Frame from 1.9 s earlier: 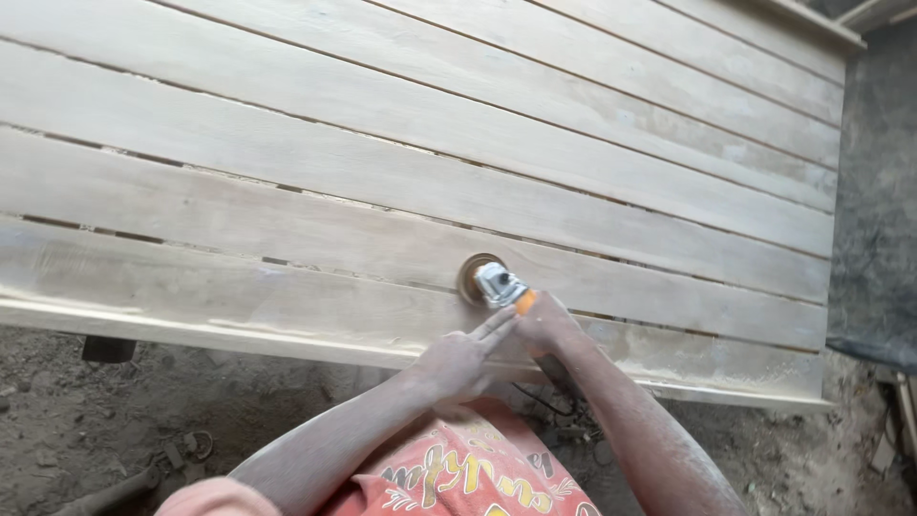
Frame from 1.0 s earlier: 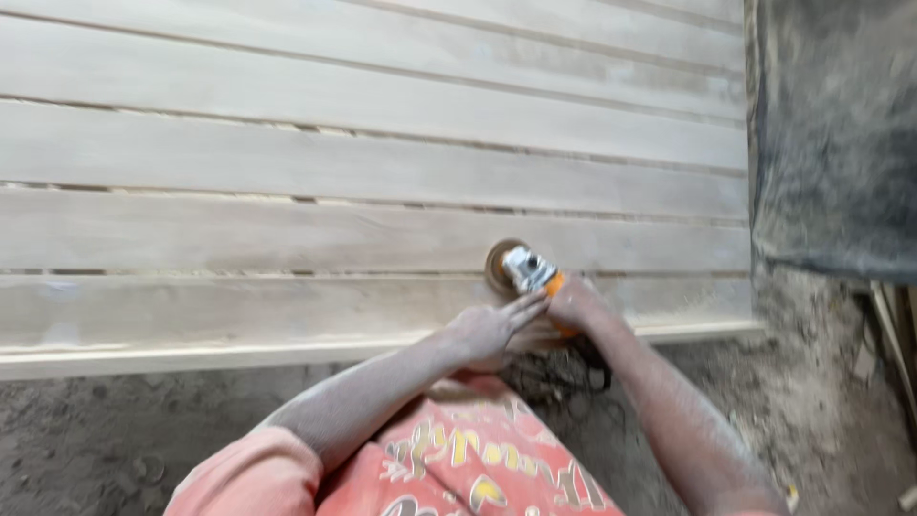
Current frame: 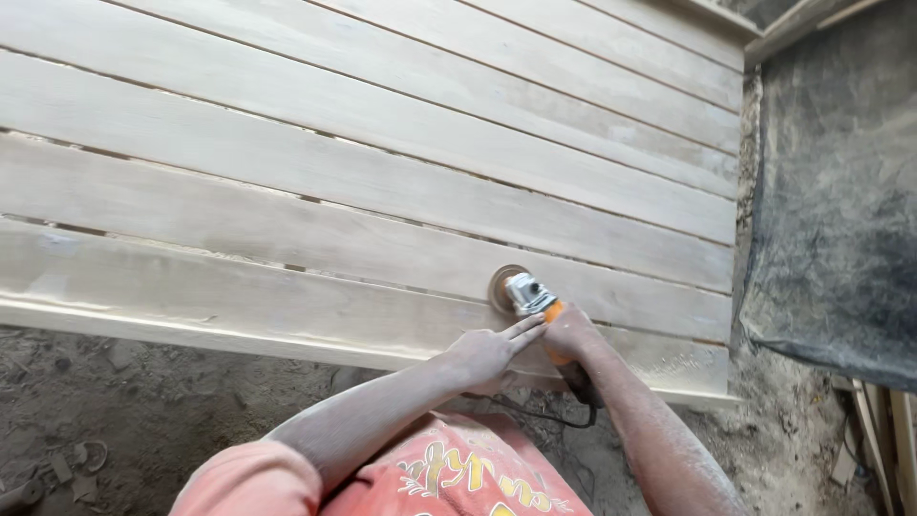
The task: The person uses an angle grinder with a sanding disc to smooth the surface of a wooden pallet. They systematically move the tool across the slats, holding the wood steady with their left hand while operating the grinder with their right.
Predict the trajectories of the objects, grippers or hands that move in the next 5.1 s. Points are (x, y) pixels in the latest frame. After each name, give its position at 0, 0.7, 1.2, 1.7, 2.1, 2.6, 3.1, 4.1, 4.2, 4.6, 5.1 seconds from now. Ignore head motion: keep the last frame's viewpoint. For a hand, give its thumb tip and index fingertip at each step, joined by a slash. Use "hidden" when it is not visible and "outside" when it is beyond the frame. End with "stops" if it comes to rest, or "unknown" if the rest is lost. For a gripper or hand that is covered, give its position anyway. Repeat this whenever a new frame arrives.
orange corded angle grinder: (549, 312) (540, 283) (698, 317) (763, 331) (748, 324) (633, 292) (606, 310) (597, 327) (571, 317) (567, 312) (743, 328)
left hand: (507, 374)/(543, 318) (509, 359)/(538, 293) (662, 359)/(713, 320) (733, 358)/(783, 332) (724, 351)/(772, 317) (605, 352)/(642, 295) (545, 338)/(551, 290) (452, 335)/(417, 269) (453, 333)/(419, 270) (437, 309)/(415, 263) (428, 305)/(397, 269)
right hand: (534, 324)/(541, 318) (525, 305)/(539, 308) (671, 328)/(673, 330) (737, 338)/(737, 344) (718, 325)/(720, 330) (613, 303)/(615, 305) (590, 328)/(601, 318) (580, 347)/(590, 335) (556, 332)/(567, 317) (552, 334)/(562, 322) (726, 333)/(733, 335)

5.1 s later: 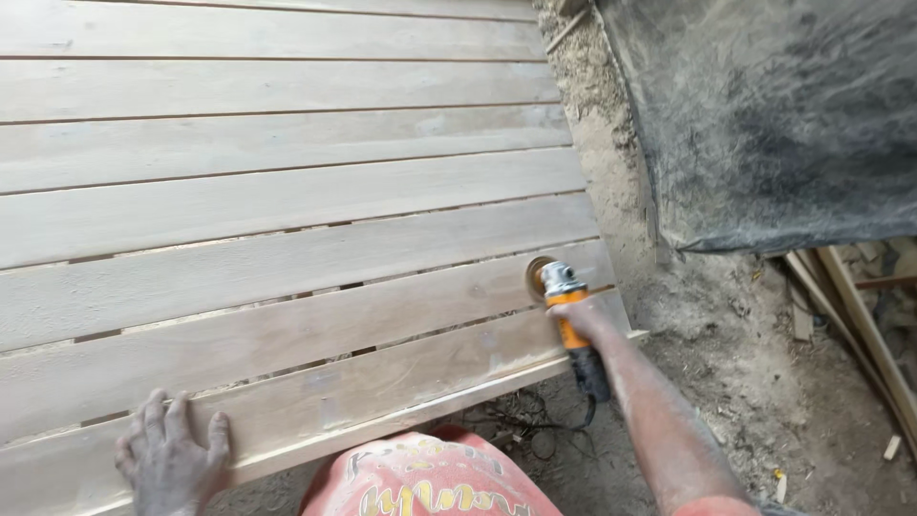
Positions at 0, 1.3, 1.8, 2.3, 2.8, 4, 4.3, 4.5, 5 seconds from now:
orange corded angle grinder: (569, 302) (612, 273) (611, 268) (396, 310) (284, 335) (363, 349) (189, 350) (106, 332) (299, 319)
left hand: (219, 416)/(176, 392) (220, 416)/(191, 392) (224, 417)/(194, 394) (186, 429)/(153, 406) (163, 432)/(139, 413) (165, 433)/(130, 416) (16, 441)/outside (3, 449)/outside (1, 435)/outside
right hand: (550, 315)/(568, 310) (589, 284)/(601, 286) (590, 271)/(599, 272) (386, 336)/(399, 317) (280, 368)/(295, 342) (355, 381)/(373, 358) (185, 387)/(200, 353) (105, 368)/(134, 337) (287, 351)/(296, 326)

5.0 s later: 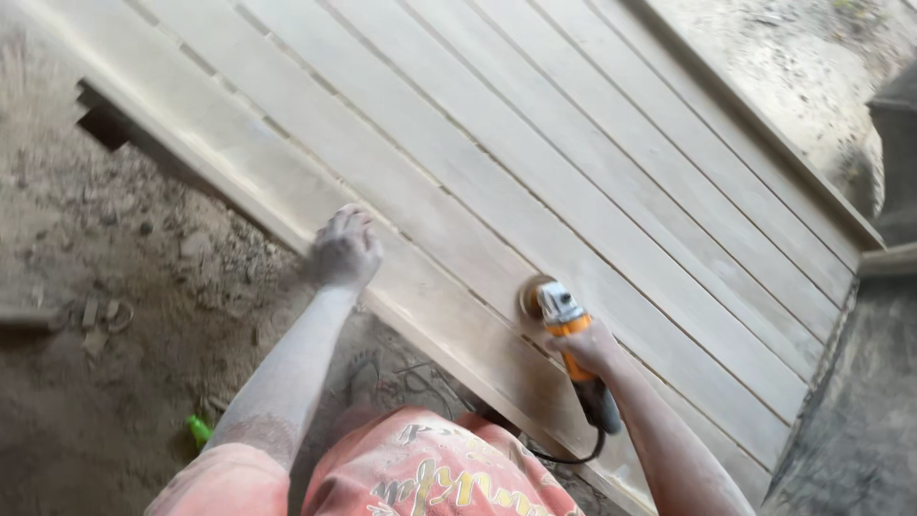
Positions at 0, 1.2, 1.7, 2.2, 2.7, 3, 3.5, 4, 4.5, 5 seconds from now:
orange corded angle grinder: (572, 330) (591, 360) (507, 274) (633, 407) (770, 503) (790, 501) (805, 507) outside (822, 475) (803, 502)
left hand: (369, 228)/(369, 215) (440, 255)/(415, 232) (433, 245)/(416, 228) (431, 237)/(412, 228) (558, 306)/(526, 285) (563, 316)/(529, 297) (558, 318)/(530, 301) stops
right hand: (549, 343)/(556, 328) (576, 381)/(588, 369) (492, 290)/(508, 280) (619, 431)/(629, 413) outside/(756, 500) outside/(788, 506) outside/(798, 513) outside (812, 500)/(824, 488) outside

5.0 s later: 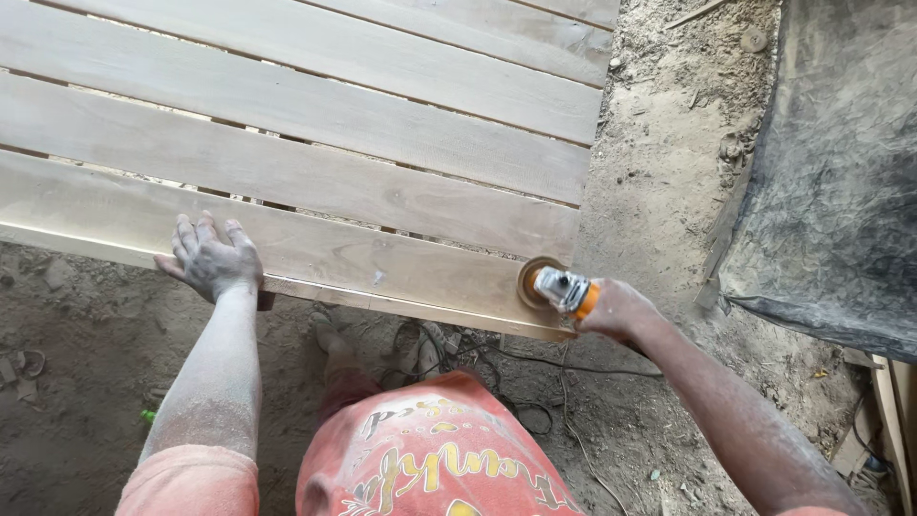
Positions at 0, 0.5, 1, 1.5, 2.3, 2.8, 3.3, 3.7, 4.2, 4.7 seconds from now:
orange corded angle grinder: (586, 301) (548, 316) (405, 291) (485, 308) (518, 311) (462, 303) (560, 317) (443, 263) (453, 264) (593, 280)
left hand: (232, 224)/(203, 217) (220, 222)/(197, 216) (206, 222)/(191, 216) (206, 221)/(192, 217) (202, 220)/(189, 221) (197, 225)/(184, 223) (191, 220)/(174, 219) (198, 225)/(180, 223) (194, 224)/(176, 221) (215, 225)/(200, 224)
right hand: (582, 335)/(590, 314) (549, 346)/(551, 323) (411, 316)/(421, 298) (486, 332)/(492, 315) (513, 337)/(527, 321) (456, 330)/(473, 312) (543, 346)/(549, 326) (442, 292)/(451, 274) (457, 289)/(463, 278) (575, 307)/(587, 290)

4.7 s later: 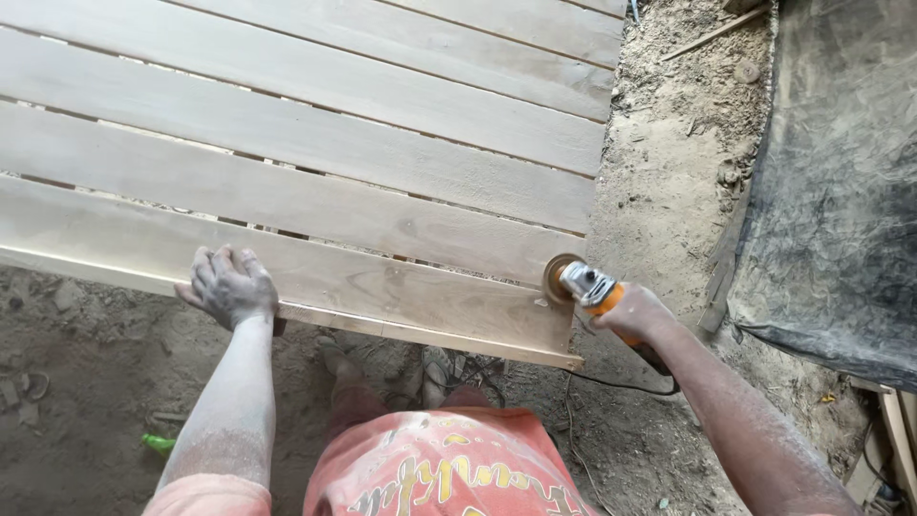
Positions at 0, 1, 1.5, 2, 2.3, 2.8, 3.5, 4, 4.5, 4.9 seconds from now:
orange corded angle grinder: (608, 300) (524, 287) (523, 318) (540, 316) (435, 308) (372, 301) (660, 361) (725, 373) (615, 295) (402, 287)
left hand: (245, 251)/(228, 249) (244, 245)/(227, 241) (244, 245)/(226, 240) (247, 249)/(228, 245) (232, 249)/(214, 246) (222, 256)/(209, 251) (299, 270)/(277, 266) (630, 437)/(634, 401) (339, 461)/(320, 445) (238, 514)/outside
right hand: (592, 326)/(602, 310) (514, 315)/(530, 303) (518, 340)/(525, 324) (529, 344)/(533, 321) (428, 339)/(442, 320) (380, 327)/(389, 305) (651, 387)/(662, 373) (730, 374)/(711, 350) (600, 315)/(611, 302) (391, 313)/(406, 292)

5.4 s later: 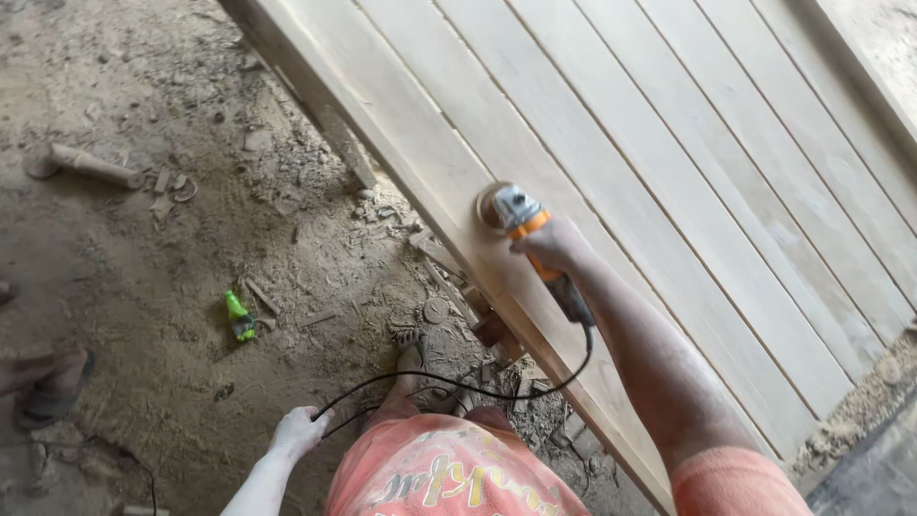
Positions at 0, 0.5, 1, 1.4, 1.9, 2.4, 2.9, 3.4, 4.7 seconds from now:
orange corded angle grinder: (530, 229) (566, 308) (649, 374) (567, 286) (480, 187) (534, 290) (624, 395) (545, 288) (615, 370)
left hand: (335, 407)/(324, 423) (358, 440)/(345, 453) (403, 387)/(391, 383) (352, 382)/(339, 383) (298, 360)/(300, 365) (317, 353)/(314, 353) (389, 365)/(384, 352) (340, 357)/(339, 354) (413, 346)/(409, 337)
right hand: (515, 245)/(532, 234) (551, 325)/(563, 313) (629, 391)/(641, 382) (553, 312)/(567, 301) (462, 214)/(480, 208) (522, 308)/(536, 301) (607, 411)/(621, 400) (527, 308)/(542, 304) (596, 389)/(613, 380)

